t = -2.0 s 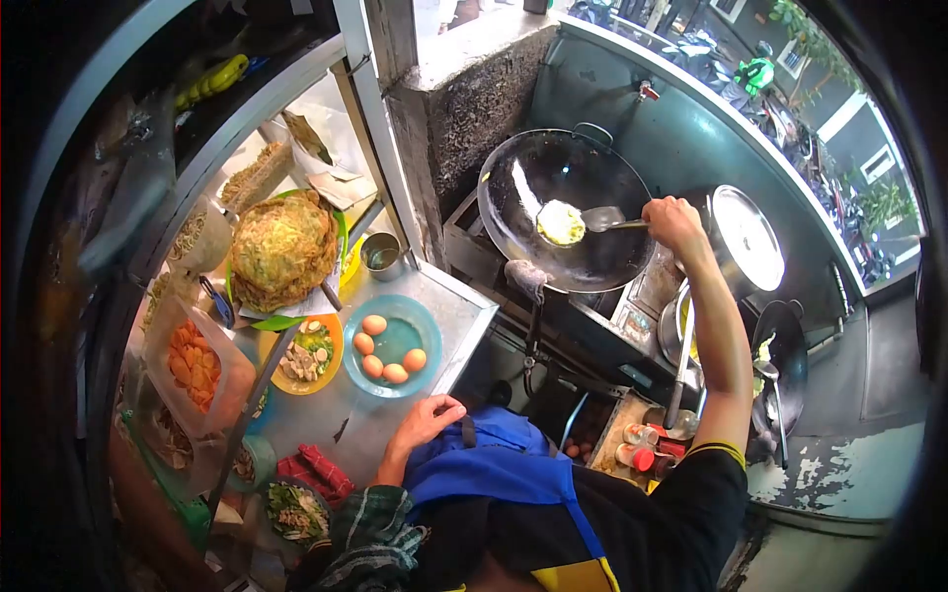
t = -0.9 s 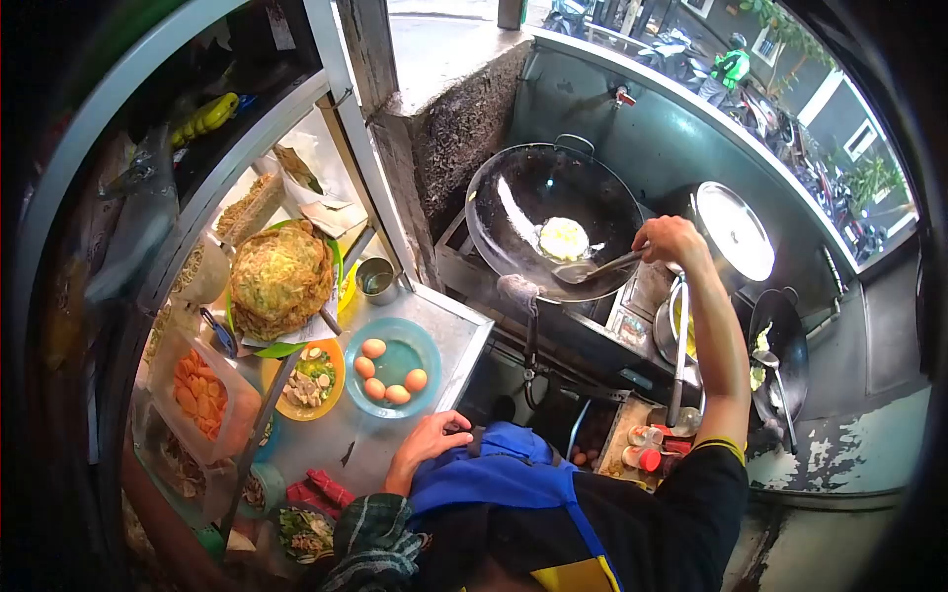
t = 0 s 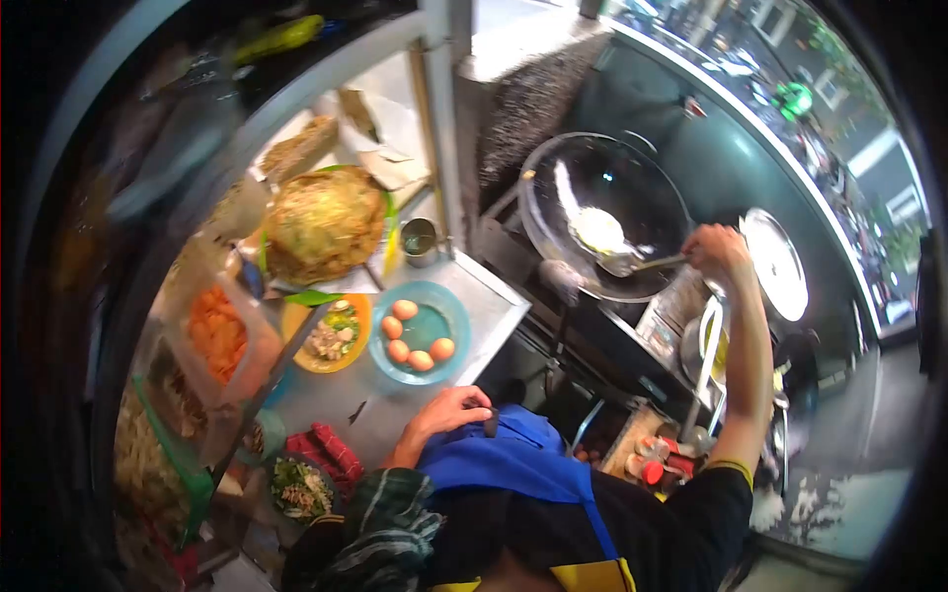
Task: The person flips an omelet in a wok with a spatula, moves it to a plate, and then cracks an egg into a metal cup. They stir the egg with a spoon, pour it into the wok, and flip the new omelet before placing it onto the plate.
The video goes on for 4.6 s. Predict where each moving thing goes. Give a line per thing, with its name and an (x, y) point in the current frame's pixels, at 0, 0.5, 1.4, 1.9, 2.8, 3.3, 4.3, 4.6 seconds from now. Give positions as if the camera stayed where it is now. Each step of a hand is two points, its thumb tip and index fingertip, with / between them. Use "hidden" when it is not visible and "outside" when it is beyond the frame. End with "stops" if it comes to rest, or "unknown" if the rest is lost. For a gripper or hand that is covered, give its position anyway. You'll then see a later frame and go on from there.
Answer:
metal spatula: (643, 265) (640, 273) (620, 244) (628, 258) (605, 221) (664, 243) (649, 207) (641, 227)
right hand: (699, 267)/(688, 252) (703, 273)/(691, 254) (653, 286)/(654, 266) (660, 303)/(662, 285) (650, 250)/(650, 252) (711, 255)/(700, 254) (690, 230)/(685, 230) (689, 241)/(677, 234)

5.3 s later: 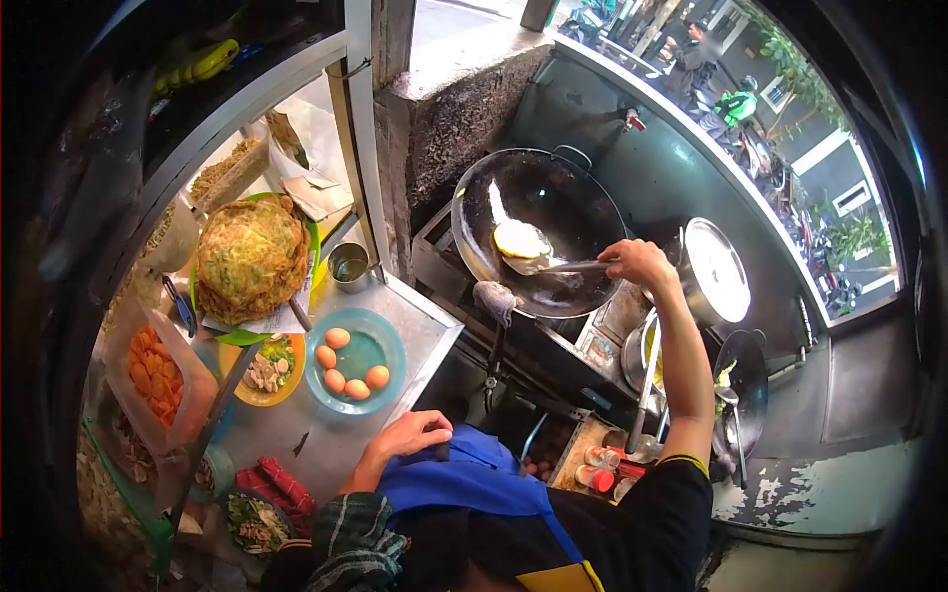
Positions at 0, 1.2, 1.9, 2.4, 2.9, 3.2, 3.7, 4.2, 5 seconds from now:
metal spatula: (557, 268) (592, 248) (584, 244) (549, 281) (559, 269) (599, 252) (579, 255) (575, 230) (562, 228)
left hand: (449, 435)/(447, 431) (496, 381)/(478, 390) (496, 390)/(485, 380) (495, 398)/(480, 400) (470, 440)/(468, 440) (455, 447)/(455, 450) (448, 441)/(450, 443) (448, 446)/(451, 446) (443, 452)/(445, 451)
right hand: (611, 274)/(602, 258) (641, 262)/(630, 257) (627, 265)/(620, 262) (615, 285)/(606, 274) (618, 279)/(609, 263) (642, 258)/(633, 259) (630, 260)/(617, 255) (621, 246)/(617, 249) (603, 263)/(602, 253)

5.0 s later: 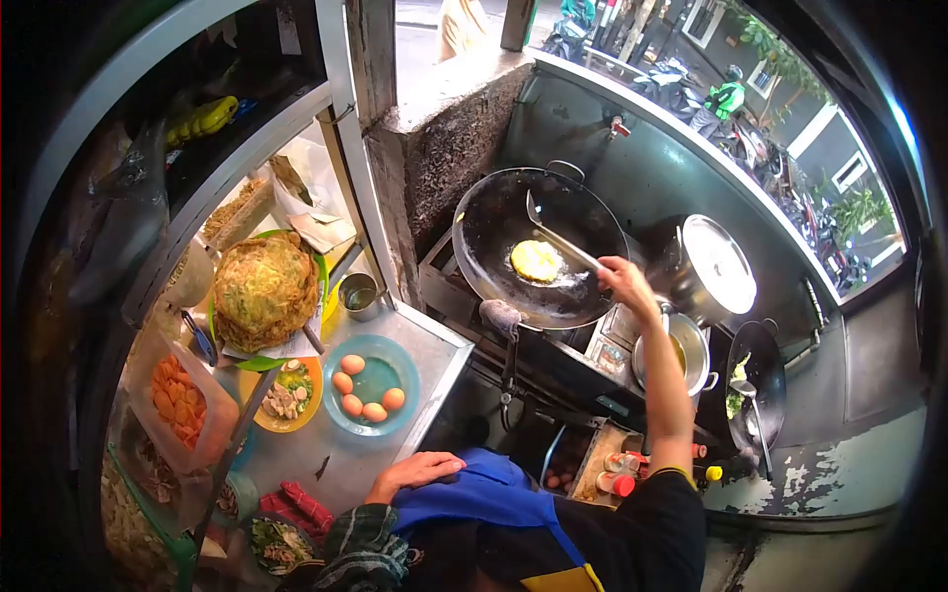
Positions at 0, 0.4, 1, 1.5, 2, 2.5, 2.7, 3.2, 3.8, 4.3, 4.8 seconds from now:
metal spatula: (560, 241) (558, 293) (555, 303) stops
left hand: (459, 466)/(463, 465) (444, 477)/(450, 475) (428, 459)/(432, 468) (437, 468)/(437, 473) (415, 488)/(416, 488) (414, 496)/(415, 495) (418, 505)/(418, 501) (383, 519)/(385, 511) (380, 574)/(383, 565) (392, 563)/(394, 552) (394, 564)/(396, 552)
right hand: (600, 270)/(599, 260) (576, 320)/(577, 314) (480, 491)/(480, 478) (490, 471)/(489, 462) (494, 399)/(492, 394) (500, 396)/(500, 394) (499, 399)/(499, 394) (447, 397)/(448, 390) (499, 392)/(501, 390) (498, 393)/(492, 384) (407, 500)/(396, 496)

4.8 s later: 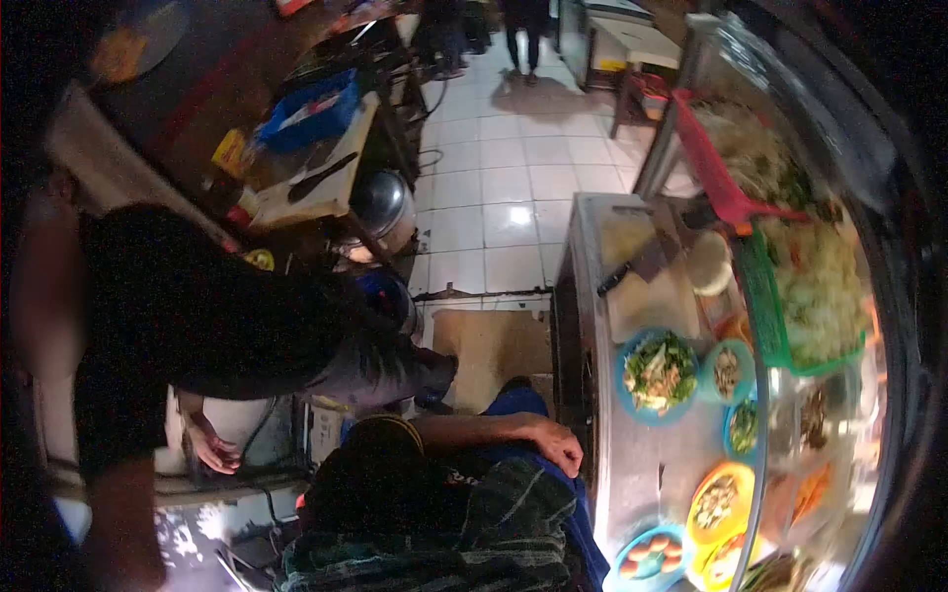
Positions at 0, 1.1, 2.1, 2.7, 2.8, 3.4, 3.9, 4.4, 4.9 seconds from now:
left hand: (573, 479)/(570, 475) (489, 328)/(484, 333) (502, 319)/(503, 324) (524, 222)/(533, 218) unknown
right hand: (572, 495)/(581, 485) (584, 390)/(589, 391) (613, 338)/(616, 337) (611, 373)/(610, 372) unknown

